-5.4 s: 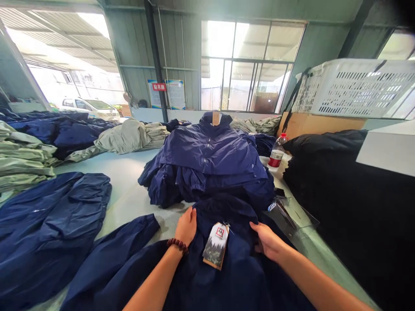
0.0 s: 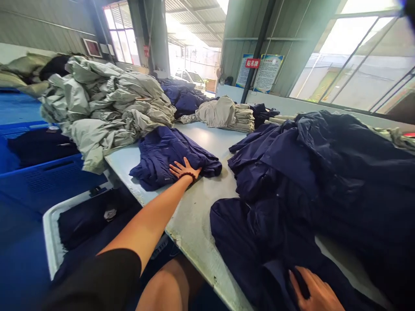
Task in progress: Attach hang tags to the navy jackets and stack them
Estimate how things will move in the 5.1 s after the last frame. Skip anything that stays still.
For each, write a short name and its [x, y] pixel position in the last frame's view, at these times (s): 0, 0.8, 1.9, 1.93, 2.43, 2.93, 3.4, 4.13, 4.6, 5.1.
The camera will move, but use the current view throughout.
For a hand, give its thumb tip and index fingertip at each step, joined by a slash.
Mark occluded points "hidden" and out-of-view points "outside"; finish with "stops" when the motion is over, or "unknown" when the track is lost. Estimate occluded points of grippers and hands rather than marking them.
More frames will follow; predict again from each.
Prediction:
navy jacket: [276, 255] [277, 254] outside outside [287, 283] [280, 295] [302, 307] [292, 306] [314, 308] [298, 309]
small bundle of navy jackets: [170, 158] [178, 150] stops
left hand: [202, 168]/[184, 160] outside/[305, 276] unknown
right hand: [289, 272]/[290, 267] [380, 281]/[354, 267] unknown

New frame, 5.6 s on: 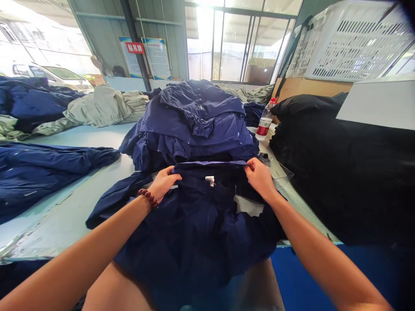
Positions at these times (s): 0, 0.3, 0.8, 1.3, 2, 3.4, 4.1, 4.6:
navy jacket: [198, 229] [203, 231] [203, 231] [203, 231] [203, 231] [204, 224] [205, 226] [207, 230]
printed hang tag: hidden hidden [265, 164] [272, 160] [226, 192] [230, 188] [232, 195] [230, 201]
left hand: [182, 177]/[182, 173] [194, 179]/[196, 166] [201, 190]/[199, 178] [202, 187]/[201, 177] [203, 190]/[202, 179] [212, 180]/[216, 181] [215, 181]/[211, 184] [213, 185]/[212, 179]
right hand: [243, 168]/[242, 167] [243, 171]/[245, 160] [263, 165]/[264, 161] [280, 161]/[279, 157] [218, 179]/[217, 179] [229, 172]/[228, 178] [225, 175]/[228, 186] [219, 184]/[224, 195]

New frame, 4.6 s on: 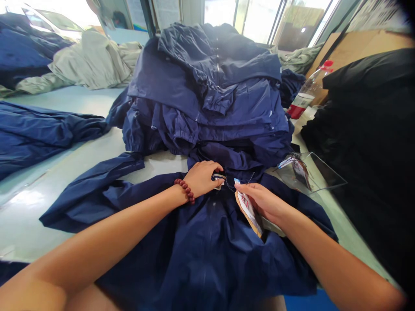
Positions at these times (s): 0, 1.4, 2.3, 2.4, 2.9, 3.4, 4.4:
navy jacket: [211, 242] [204, 247] [204, 248] [204, 248] [210, 237] stops
printed hang tag: [248, 213] [248, 222] [247, 218] [247, 218] [246, 206] [245, 200] [243, 200]
left hand: [223, 180]/[223, 172] [215, 187]/[219, 183] [217, 188]/[224, 180] [218, 187]/[224, 182] [222, 172]/[228, 170] [235, 184]/[248, 175] [233, 184]/[235, 183]
right hand: [234, 186]/[239, 200] [230, 194]/[239, 211] [231, 186]/[235, 203] [231, 186]/[234, 204] [239, 178]/[232, 187] [237, 181]/[233, 180] [241, 177]/[238, 176]

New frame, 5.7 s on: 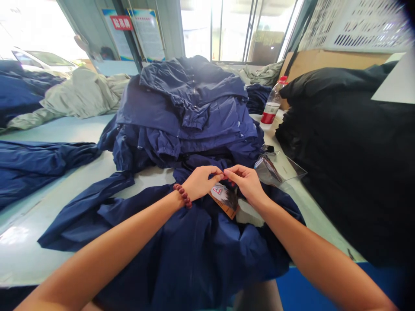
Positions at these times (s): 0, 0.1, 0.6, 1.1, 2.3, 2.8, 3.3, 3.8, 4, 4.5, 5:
right hand: [225, 171]/[224, 175] [229, 168]/[225, 171] [227, 171]/[222, 170] [224, 173]/[223, 176] [230, 172]/[226, 172] [219, 180]/[218, 182] [219, 180]/[219, 182] [219, 181]/[221, 185] [221, 178]/[220, 177] [222, 180]/[222, 180] [223, 179]/[222, 181]

